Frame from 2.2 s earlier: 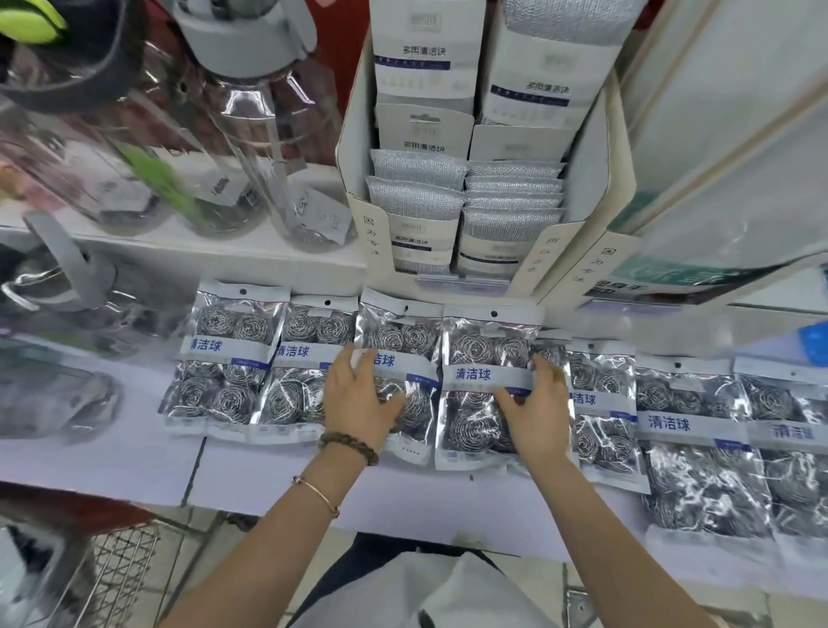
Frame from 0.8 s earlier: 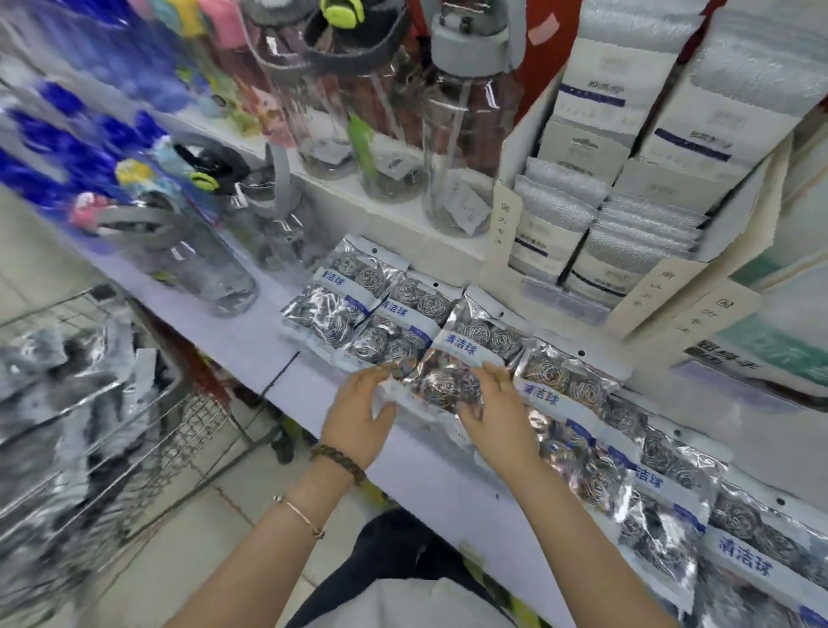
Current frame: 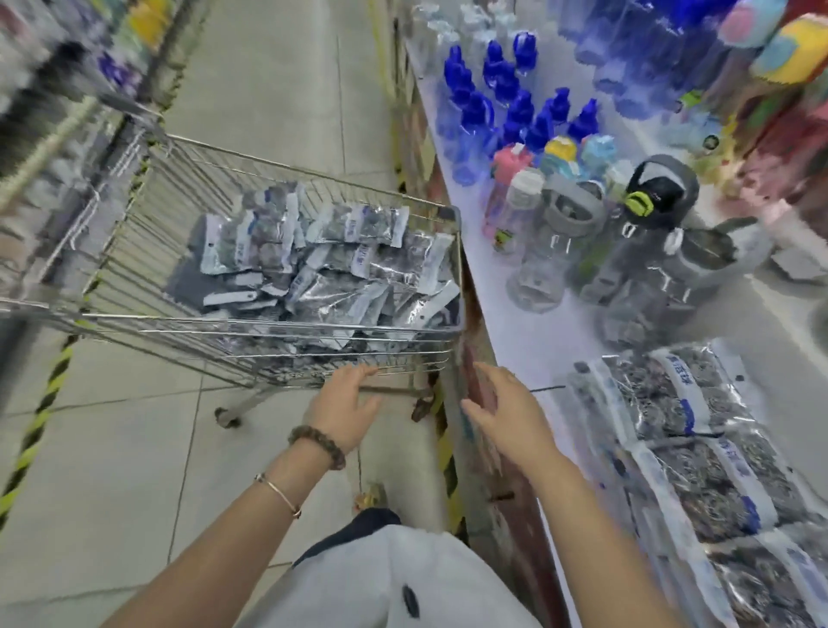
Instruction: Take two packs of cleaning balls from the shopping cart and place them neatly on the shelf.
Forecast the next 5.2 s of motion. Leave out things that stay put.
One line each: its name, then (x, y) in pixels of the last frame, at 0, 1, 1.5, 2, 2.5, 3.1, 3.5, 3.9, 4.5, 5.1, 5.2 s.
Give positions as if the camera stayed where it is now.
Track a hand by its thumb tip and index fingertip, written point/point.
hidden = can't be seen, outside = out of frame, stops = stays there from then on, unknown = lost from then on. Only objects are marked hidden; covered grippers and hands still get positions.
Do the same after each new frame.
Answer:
small pack of steel cleaning balls: (246, 242) (246, 242) (248, 239) (249, 241) (237, 239) (255, 231) (292, 221) (353, 244) (503, 404) outside outside
small pack of steel cleaning balls: hidden (278, 219) (278, 219) (275, 220) (272, 219) (328, 212) (363, 218) (437, 281) (607, 547) outside outside
left hand: (378, 389)/(376, 362) (262, 267)/(254, 263) (251, 243)/(260, 268) (245, 238)/(259, 262) (235, 233)/(240, 252) (246, 230)/(249, 245) (284, 218)/(278, 232) (348, 244)/(338, 242) (500, 392)/(500, 385) outside/(786, 582) outside
right hand: (461, 397)/(472, 358) (317, 242)/(317, 231) (277, 204)/(269, 193) (276, 218)/(278, 201) (280, 231)/(297, 223) (321, 216)/(348, 216) (356, 232)/(361, 229) (424, 303)/(431, 294) (575, 577)/(589, 580) outside outside

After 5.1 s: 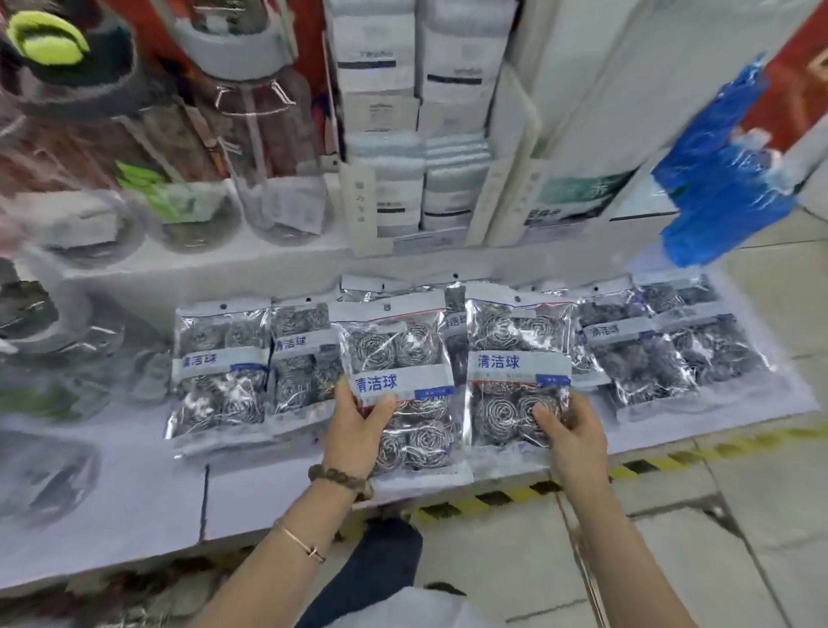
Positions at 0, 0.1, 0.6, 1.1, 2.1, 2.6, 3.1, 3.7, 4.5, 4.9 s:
small pack of steel cleaning balls: (401, 388) (426, 371) (502, 333) (519, 332) (476, 325) (481, 322) (481, 322) (481, 322) hidden hidden
small pack of steel cleaning balls: (517, 370) (536, 359) (581, 331) (562, 318) (540, 315) (540, 315) (540, 315) (540, 315) hidden hidden
left hand: (394, 389)/(367, 369) (423, 371)/(391, 347) (500, 335)/(477, 324) (522, 328)/(491, 326) (516, 332)/(484, 303) (513, 338)/(482, 308) (494, 330)/(467, 306) (410, 548)/(372, 542) outside outside
right hand: (534, 403)/(543, 389) (551, 392)/(561, 376) (600, 352)/(612, 340) (570, 334)/(582, 323) (546, 322)/(561, 283) (540, 331)/(542, 300) (537, 320)/(534, 286) (449, 430)/(410, 411) outside outside

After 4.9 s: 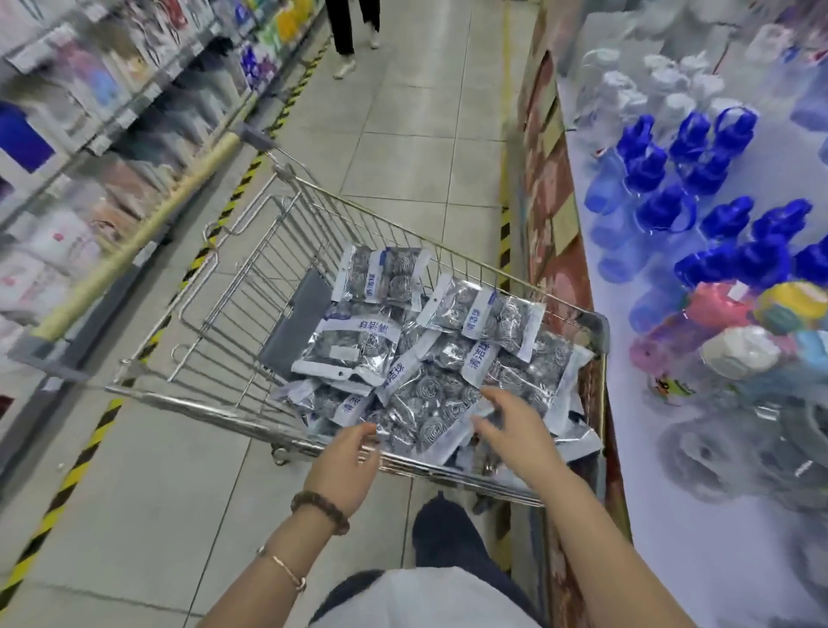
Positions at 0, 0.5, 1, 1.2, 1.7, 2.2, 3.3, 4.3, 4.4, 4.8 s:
large pack of steel cleaning balls: (352, 342) (352, 342) (355, 359) (349, 345) (335, 259) (398, 322) (377, 342) (390, 329) (389, 331) (417, 325)
large pack of steel cleaning balls: (507, 368) (507, 368) (507, 368) (507, 368) (507, 368) (507, 368) (509, 361) (522, 366) (530, 372) (572, 395)
left hand: (378, 444)/(378, 427) (355, 351)/(354, 341) (356, 372)/(348, 417) (344, 362)/(342, 376) (315, 235)/(318, 228) (306, 265)/(347, 297) (366, 344)/(359, 334) (380, 329)/(373, 316) (377, 331)/(372, 320) (406, 326)/(399, 312)
right hand: (472, 415)/(476, 385) (466, 343)/(472, 329) (450, 339)/(457, 328) (448, 341)/(456, 330) (385, 269)/(401, 242) (422, 277)/(421, 282) (521, 359)/(520, 374) (525, 363)/(520, 381) (533, 378)/(534, 394) (595, 393)/(608, 407)

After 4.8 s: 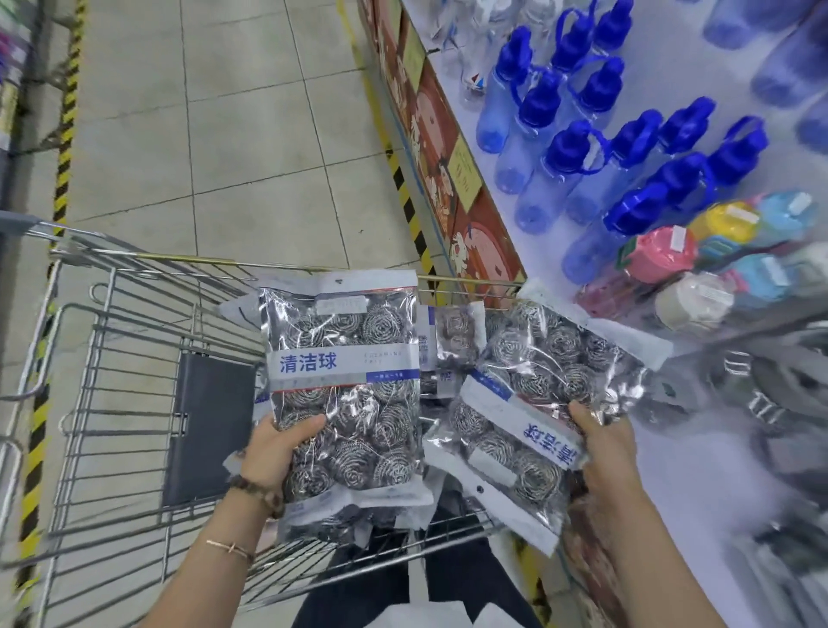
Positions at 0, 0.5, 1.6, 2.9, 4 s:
large pack of steel cleaning balls: (347, 395) (392, 457) outside outside outside
large pack of steel cleaning balls: (543, 408) (569, 535) outside outside hidden
left hand: (334, 417)/(320, 401) (374, 474)/(358, 408) outside outside outside
right hand: (568, 402)/(582, 407) (611, 524)/(621, 521) outside unknown

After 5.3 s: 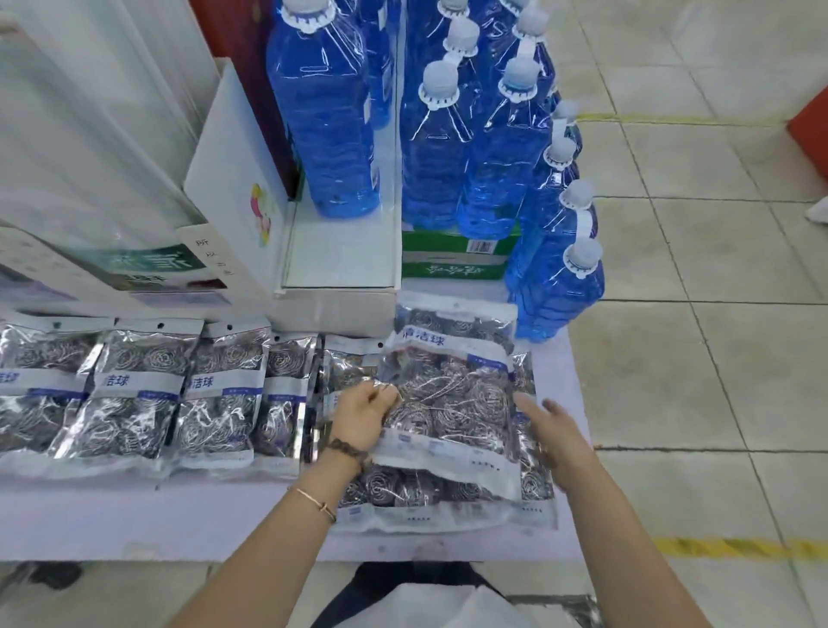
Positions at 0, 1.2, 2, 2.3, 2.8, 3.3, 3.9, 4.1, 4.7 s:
large pack of steel cleaning balls: (449, 395) (486, 418) (486, 418) (486, 418) (486, 418) (486, 418) hidden hidden hidden
left hand: (397, 386)/(393, 407) (433, 471)/(400, 407) (419, 463)/(388, 403) (419, 462)/(389, 403) (387, 449)/(379, 408) (292, 518)/(284, 488) outside outside outside
right hand: (511, 394)/(524, 401) (447, 464)/(483, 402) (443, 463)/(470, 404) (444, 460)/(469, 403) (452, 445)/(455, 409) (363, 484)/(358, 442) outside/(104, 591) outside outside

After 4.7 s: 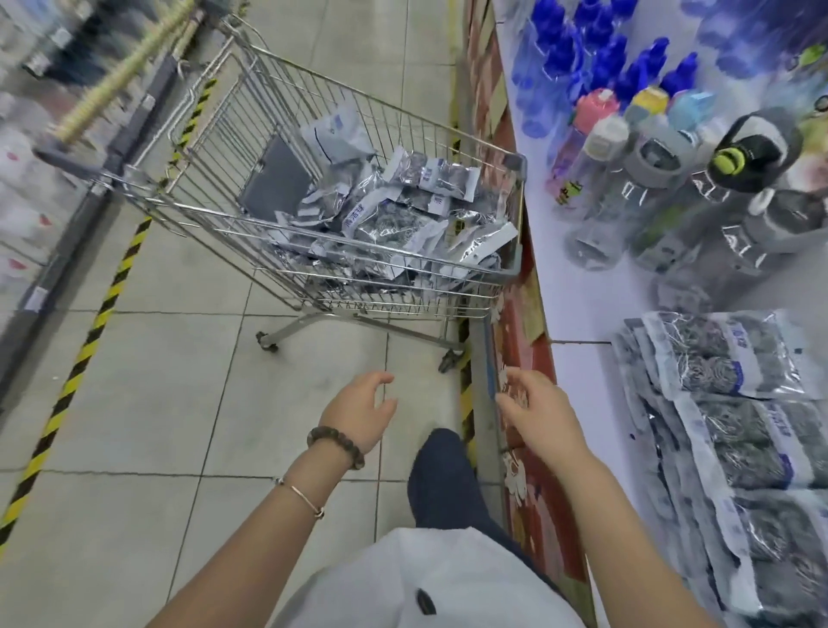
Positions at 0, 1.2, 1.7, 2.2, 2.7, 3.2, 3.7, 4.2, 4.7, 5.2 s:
large pack of steel cleaning balls: (395, 230) (395, 230) (382, 230) (391, 204) (382, 143) (301, 165) (282, 189) (276, 190) (296, 159) (347, 147)
large pack of steel cleaning balls: (330, 197) (330, 197) (330, 197) (330, 197) (330, 197) (330, 197) (345, 186) (346, 193) (412, 180) (458, 161)
left hand: (392, 392)/(392, 373) (342, 203)/(343, 207) (336, 207)/(337, 209) (339, 206)/(336, 210) (361, 146)/(369, 168) (299, 163)/(287, 160) (274, 184)/(249, 193) (266, 183)/(232, 193) (284, 152)/(279, 155) (332, 138)/(331, 128)
right hand: (499, 392)/(503, 364) (408, 215)/(442, 216) (413, 216)/(435, 255) (435, 201)/(437, 215) (433, 149)/(434, 166) (360, 167)/(365, 188) (329, 178)/(348, 200) (334, 181)/(357, 193) (411, 164)/(427, 171) (471, 148)/(480, 152)

